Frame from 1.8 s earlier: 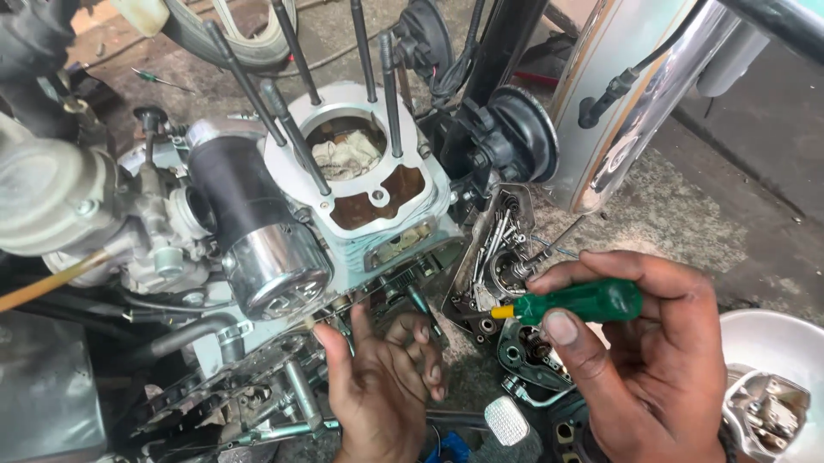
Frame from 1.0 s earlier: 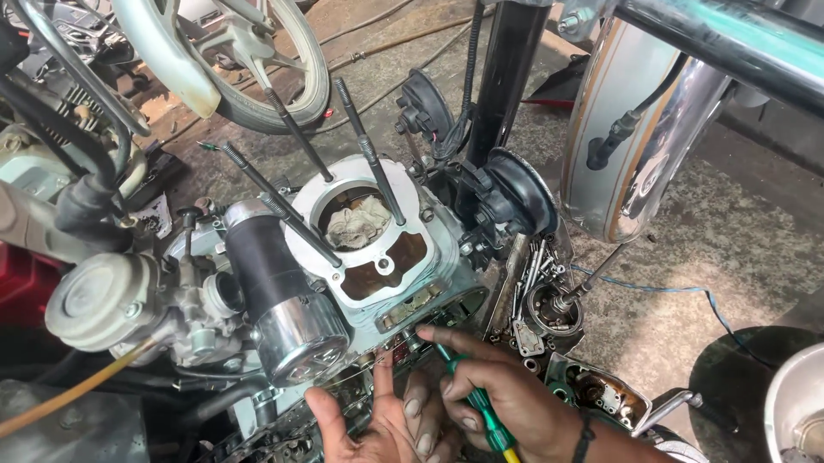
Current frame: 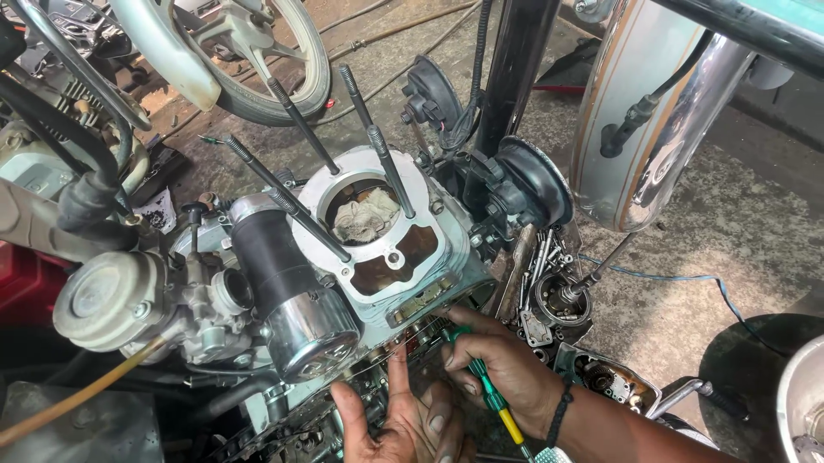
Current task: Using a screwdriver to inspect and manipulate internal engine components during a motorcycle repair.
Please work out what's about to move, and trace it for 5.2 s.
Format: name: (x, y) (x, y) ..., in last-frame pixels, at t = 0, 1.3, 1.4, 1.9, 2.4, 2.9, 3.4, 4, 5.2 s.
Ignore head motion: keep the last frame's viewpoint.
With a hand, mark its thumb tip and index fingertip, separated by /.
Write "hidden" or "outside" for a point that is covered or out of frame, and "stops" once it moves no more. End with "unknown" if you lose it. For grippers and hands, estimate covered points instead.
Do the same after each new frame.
green-handled screwdriver with yellow collar: (497, 403) (488, 404) (489, 408) (489, 404) (497, 394) (503, 390) (505, 389) (506, 393) (503, 380)
left hand: (333, 389)/(407, 328) (336, 385)/(413, 329) (336, 391)/(412, 334) (327, 390)/(410, 333) (329, 383)/(416, 327) (331, 384)/(419, 325) (333, 384)/(423, 325) (337, 378)/(420, 319) (349, 381)/(423, 320)
right hand: (457, 354)/(428, 318) (449, 355)/(441, 316) (450, 359)/(430, 319) (453, 351)/(428, 320) (470, 340)/(431, 320) (468, 338)/(458, 328) (472, 338)/(439, 315) (467, 342)/(433, 317) (459, 342)/(433, 309)

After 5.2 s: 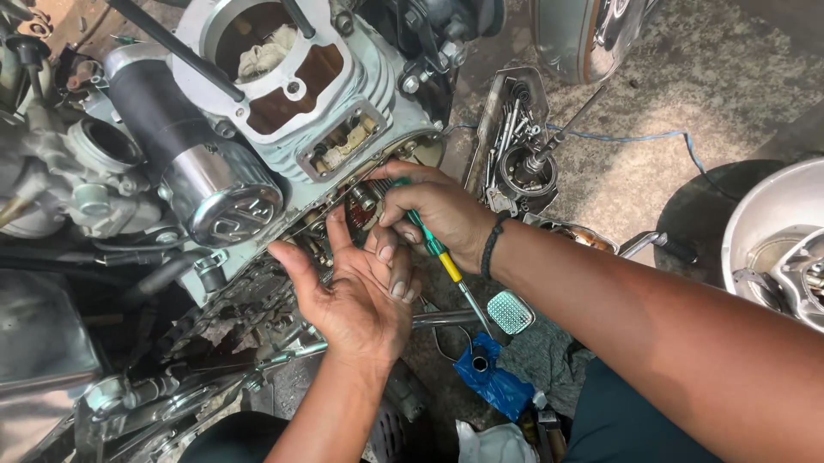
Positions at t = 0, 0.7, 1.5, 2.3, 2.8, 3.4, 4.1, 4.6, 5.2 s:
green-handled screwdriver with yellow collar: (436, 247) (438, 247) (441, 251) (442, 260) (457, 277) (459, 284) (454, 281) (438, 258) (436, 269)
left hand: (266, 251)/(348, 191) (275, 252)/(359, 190) (287, 238)/(354, 190) (304, 238)/(341, 197) (309, 241)/(345, 200) (309, 239)/(344, 198) (316, 239)/(342, 207) (284, 243)/(358, 203) (266, 253)/(354, 203)
right hand: (387, 210)/(364, 183) (387, 211)/(359, 181) (391, 218)/(360, 181) (385, 224)/(359, 185) (378, 239)/(363, 183) (378, 242)/(363, 185) (377, 243)/(365, 178) (391, 225)/(366, 192) (391, 231)/(368, 193)

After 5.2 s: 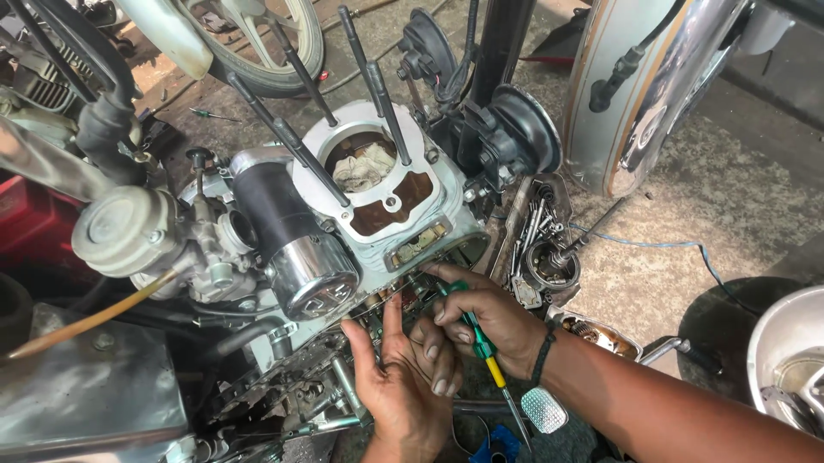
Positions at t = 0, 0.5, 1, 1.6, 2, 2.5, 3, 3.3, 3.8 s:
green-handled screwdriver with yellow collar: (484, 350) (480, 357) (478, 351) (475, 356) (478, 353) (498, 355) (540, 370) (537, 365) (530, 369)
left hand: (337, 325)/(412, 281) (334, 321)/(417, 283) (337, 322)/(408, 287) (329, 327)/(405, 284) (319, 334)/(406, 292) (311, 338)/(393, 281) (331, 341)/(401, 278) stops
right hand: (447, 311)/(420, 271) (441, 320)/(414, 274) (434, 309)/(422, 271) (436, 311)/(413, 277) (441, 304)/(409, 277) (453, 312)/(423, 277) (471, 324)/(452, 293) (466, 325)/(450, 300) (461, 335)/(448, 310)

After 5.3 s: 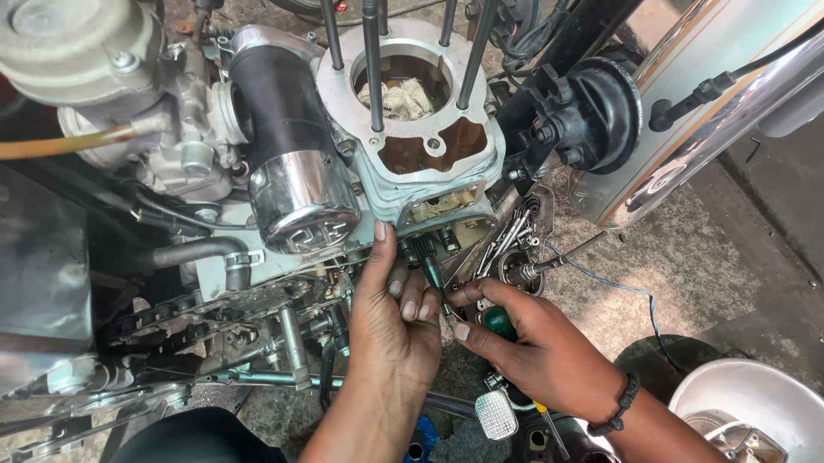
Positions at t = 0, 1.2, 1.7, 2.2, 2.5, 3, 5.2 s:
green-handled screwdriver with yellow collar: (505, 331) (533, 321) (654, 252) (544, 215) (537, 214) (522, 207) (627, 213)
left hand: (376, 227)/(395, 253) (359, 237)/(401, 255) (354, 245)/(412, 239) (348, 250)/(415, 246) (351, 251)/(420, 247) (346, 242)/(410, 229) (394, 243)/(448, 215)
right hand: (459, 334)/(458, 300) (485, 313)/(484, 284) (652, 264)/(779, 247) (532, 238)/(607, 188) (524, 236)/(585, 174) (520, 219)/(571, 182) (666, 200)/(630, 210)

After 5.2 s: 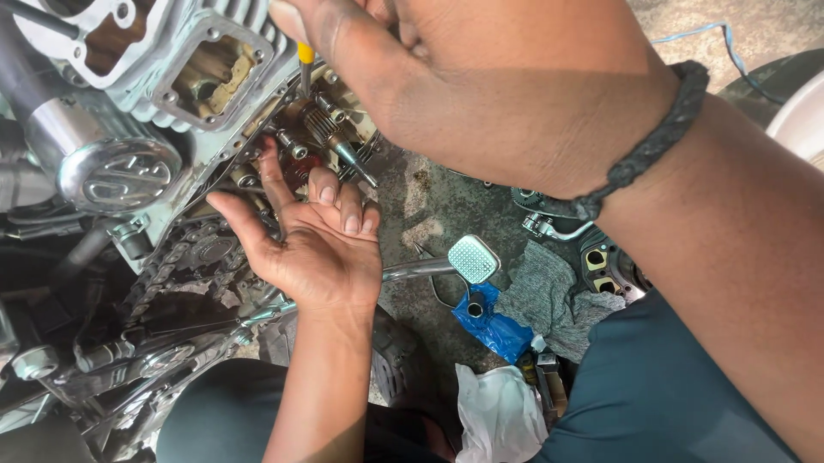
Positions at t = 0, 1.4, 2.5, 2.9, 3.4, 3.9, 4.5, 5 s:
green-handled screwdriver with yellow collar: (305, 49) (419, 197) (411, 198) (405, 193) (400, 191) (399, 198) stops
left hand: (202, 209)/(274, 141) (201, 201)/(278, 145) (211, 202)/(284, 144) (221, 206)/(285, 142) (227, 213)/(280, 145) (241, 214)/(289, 143) (273, 200)/(282, 145) (216, 236)/(289, 151)
right hand: outside/(337, 36) (356, 192)/(309, 115) (341, 188)/(303, 118) (339, 184)/(308, 116) (332, 178)/(298, 118) (331, 184)/(294, 120) (333, 181)/(299, 118) (332, 174)/(298, 131)

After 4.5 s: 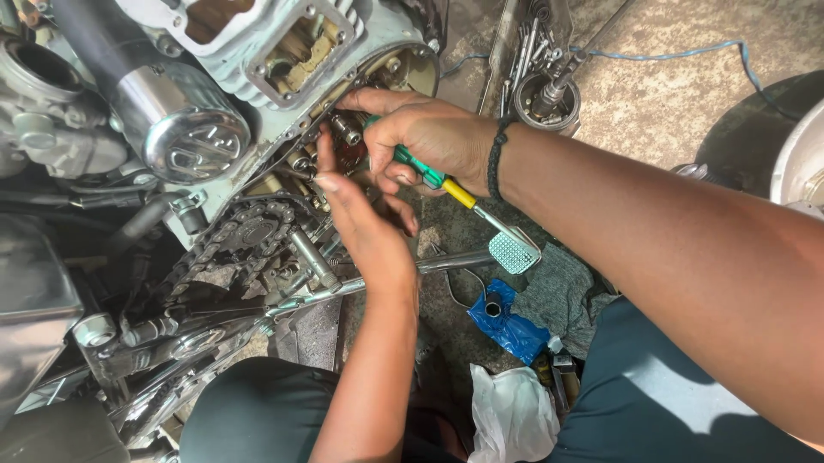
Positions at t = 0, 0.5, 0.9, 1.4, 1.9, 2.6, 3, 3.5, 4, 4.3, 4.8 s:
green-handled screwdriver with yellow collar: (436, 179) (433, 183) (438, 198) (428, 226) (388, 176) (416, 229) (433, 238) (436, 234) (425, 226) (426, 213) (433, 208)
left hand: (323, 177)/(323, 130) (259, 215)/(329, 136) (249, 222)/(321, 140) (254, 222)/(339, 152) (279, 221)/(350, 175) (261, 205)/(328, 151) (268, 206)/(341, 151) (265, 209)/(333, 150) (262, 207)/(326, 151) (261, 213)/(329, 153) (275, 203)/(328, 143)
right hand: (378, 161)/(340, 104) (377, 154)/(337, 117) (381, 171)/(341, 127) (373, 196)/(351, 146) (374, 197)/(369, 148) (364, 193)/(354, 142) (366, 200)/(355, 139) (365, 196)/(355, 133) (366, 192)/(356, 135) (373, 178)/(348, 134) (373, 170)/(352, 137)

